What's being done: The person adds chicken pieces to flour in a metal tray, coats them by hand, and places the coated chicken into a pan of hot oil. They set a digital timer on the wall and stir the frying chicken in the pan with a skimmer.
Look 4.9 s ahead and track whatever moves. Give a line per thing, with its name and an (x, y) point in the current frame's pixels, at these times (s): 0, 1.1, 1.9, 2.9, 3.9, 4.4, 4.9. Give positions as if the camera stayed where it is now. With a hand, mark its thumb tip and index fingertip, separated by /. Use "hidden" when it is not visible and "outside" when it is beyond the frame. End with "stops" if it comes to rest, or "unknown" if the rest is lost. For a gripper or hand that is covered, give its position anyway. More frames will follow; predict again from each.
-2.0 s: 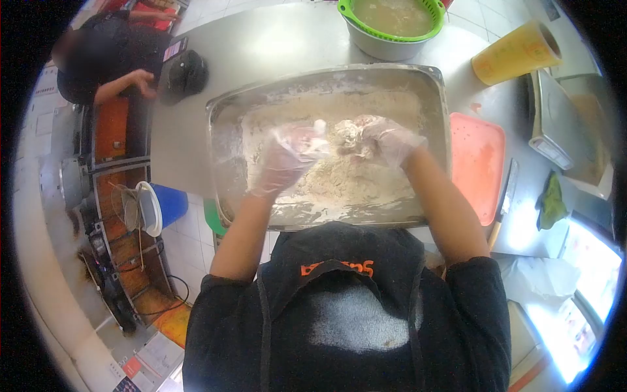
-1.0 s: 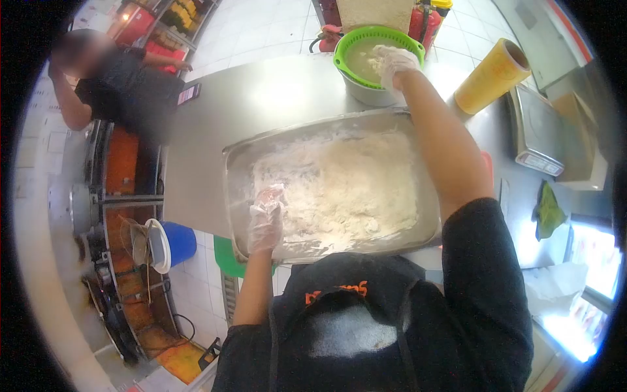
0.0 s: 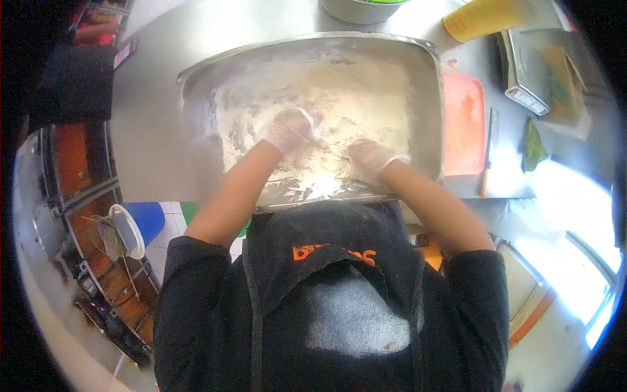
handful of floured chicken: hidden (302, 125) (351, 101) hidden (380, 126) outside outside
small floured chicken piece: hidden hidden hidden hidden hidden (288, 106) outside
left hand: (317, 130)/(316, 124) (301, 139)/(298, 111) (251, 122)/(243, 100) (317, 91)/(318, 89) (307, 109)/(301, 107) (288, 109)/(275, 112) outside
right hand: (358, 165)/(355, 160) (314, 102)/(300, 103) (352, 107)/(358, 104) (391, 155)/(392, 149) (375, 123)/(381, 131) outside/(393, 3) outside

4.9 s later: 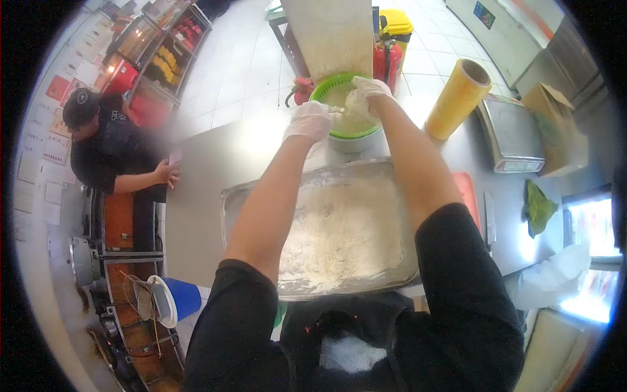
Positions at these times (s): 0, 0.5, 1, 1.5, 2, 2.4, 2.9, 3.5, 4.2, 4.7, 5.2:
handful of floured chicken: hidden hidden hidden (358, 225) (356, 219) (369, 221) (365, 221) (360, 221) (335, 235) (351, 252) (349, 240)
left hand: (321, 117)/(322, 119) (290, 242)/(277, 238) (307, 277)/(298, 274) (293, 262)/(289, 259) (263, 234)/(280, 236) (276, 251)/(277, 251) (290, 237)/(303, 214) (300, 219)/(297, 208) (281, 220)/(281, 217) (289, 273)/(278, 271) (292, 277)/(289, 273)
right hand: (353, 88)/(357, 89) (360, 197)/(351, 192) (350, 265)/(349, 262) (362, 219)/(357, 220) (356, 224)/(348, 211) (368, 225)/(368, 223) (352, 206)/(344, 194) (355, 214)/(354, 217) (333, 212)/(326, 223) (348, 256)/(357, 249) (349, 243)/(348, 240)

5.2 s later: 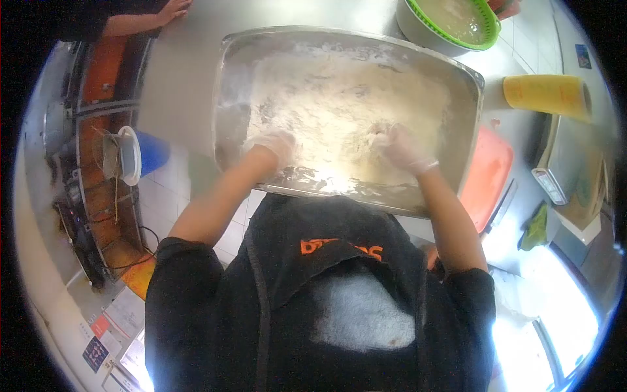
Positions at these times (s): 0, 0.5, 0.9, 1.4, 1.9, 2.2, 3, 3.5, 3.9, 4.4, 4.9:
handful of floured chicken: (375, 140) (363, 149) (369, 140) (379, 122) (441, 51) (465, 23) hidden hidden hidden hidden hidden
left hand: (286, 156)/(284, 150) (349, 161)/(334, 139) (324, 149)/(319, 146) (377, 134)/(364, 122) (296, 120)/(289, 108) (297, 130)/(289, 116) (316, 146)/(312, 112) (321, 161)/(324, 153) (328, 120)/(322, 121) (289, 72)/(294, 74) (300, 70)/(294, 72)
right hand: (375, 144)/(373, 139) (365, 131)/(359, 135) (387, 121)/(393, 121) (377, 118)/(369, 111) (462, 31)/(433, 25) (490, 19)/(472, 11) (345, 150)/(351, 140) (372, 177)/(381, 155) (360, 156)/(358, 137) (326, 119)/(326, 93) (359, 109)/(371, 94)

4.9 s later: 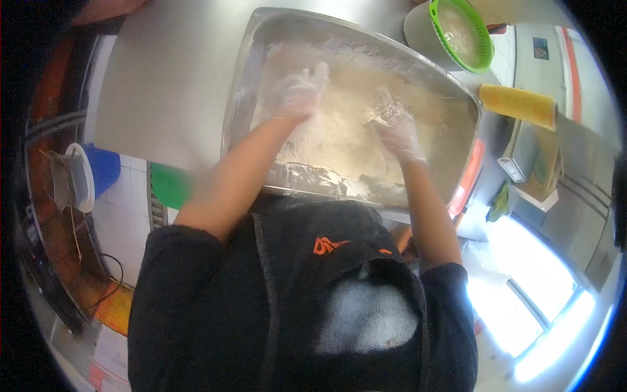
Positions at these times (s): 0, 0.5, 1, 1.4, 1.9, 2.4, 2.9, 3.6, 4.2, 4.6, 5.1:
left hand: (315, 73)/(300, 73) (333, 122)/(322, 124) (352, 141)/(352, 135) (346, 118)/(339, 99) (344, 127)/(333, 111) (383, 114)/(379, 113) (397, 103)/(403, 103) (397, 181)/(393, 176) (375, 126)/(372, 104) (375, 94)/(364, 76) (370, 75)/(368, 65)
right hand: (370, 116)/(376, 99) (372, 145)/(369, 133) (358, 161)/(342, 148) (382, 147)/(386, 127) (402, 137)/(400, 127) (427, 116)/(408, 103) (413, 102)/(393, 88) (411, 113)/(409, 88) (415, 125)/(406, 119) (382, 147)/(378, 133) (388, 160)/(391, 160)

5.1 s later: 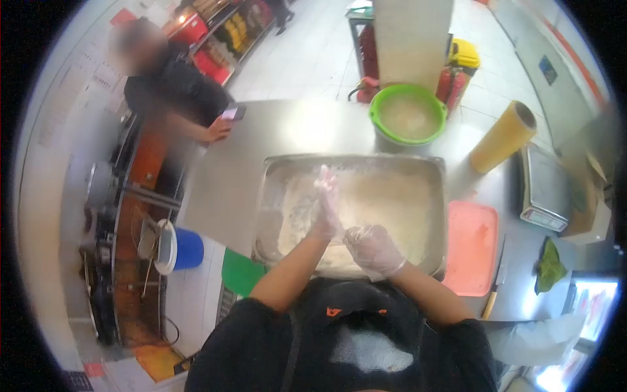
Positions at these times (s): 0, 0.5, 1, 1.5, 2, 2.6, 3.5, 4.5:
green plastic colander: (408, 114) (408, 114) (405, 119) (405, 98) (407, 90) (410, 106) (409, 107) (358, 222)
pile of chicken pieces: hidden hidden hidden (401, 110) (400, 91) (405, 116) (405, 119) hidden
left hand: (334, 183)/(343, 176) (367, 132)/(355, 126) (376, 118)/(366, 123) (372, 92)/(366, 96) (372, 94)/(363, 95) (375, 110)/(369, 105) (375, 109)/(369, 106) (297, 237)/(306, 228)
right hand: (349, 238)/(354, 238) (438, 129)/(434, 124) (440, 114)/(441, 116) (441, 103)/(443, 101) (442, 99)/(443, 93) (443, 117)/(446, 105) (442, 114)/(444, 102) (414, 231)/(408, 222)

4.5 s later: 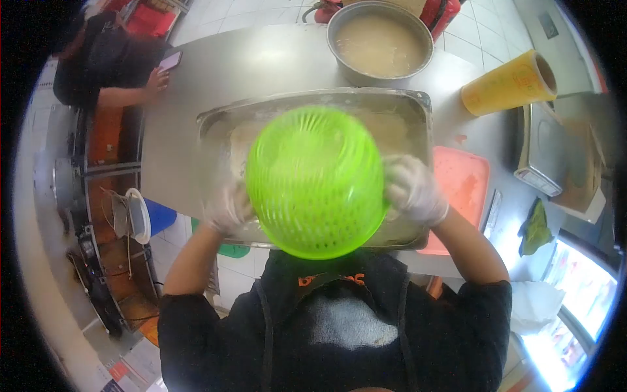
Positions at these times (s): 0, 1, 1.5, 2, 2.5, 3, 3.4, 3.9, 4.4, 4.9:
green plastic colander: (316, 182) (378, 41) stops
pile of chicken pieces: hidden (322, 198) (322, 198) (322, 198) (308, 186) (290, 188) (314, 198) (292, 179) (289, 192) (291, 203)
left hand: (249, 201)/(257, 189) (249, 148)/(243, 141) (305, 144)/(300, 142) (280, 151)/(275, 150) (289, 152)/(297, 162) (275, 126)/(282, 137) (291, 190)/(293, 190) (263, 187)/(258, 177) (282, 154)/(285, 143) (291, 179)/(293, 172)
right hand: (389, 195)/(381, 186) (395, 109)/(396, 106) (339, 159)/(336, 149) (383, 170)/(380, 166) (345, 188)/(351, 170) (314, 173)/(310, 164) (351, 201)/(346, 195) (332, 176)/(328, 153) (325, 165)/(327, 158) (314, 208)/(313, 189)

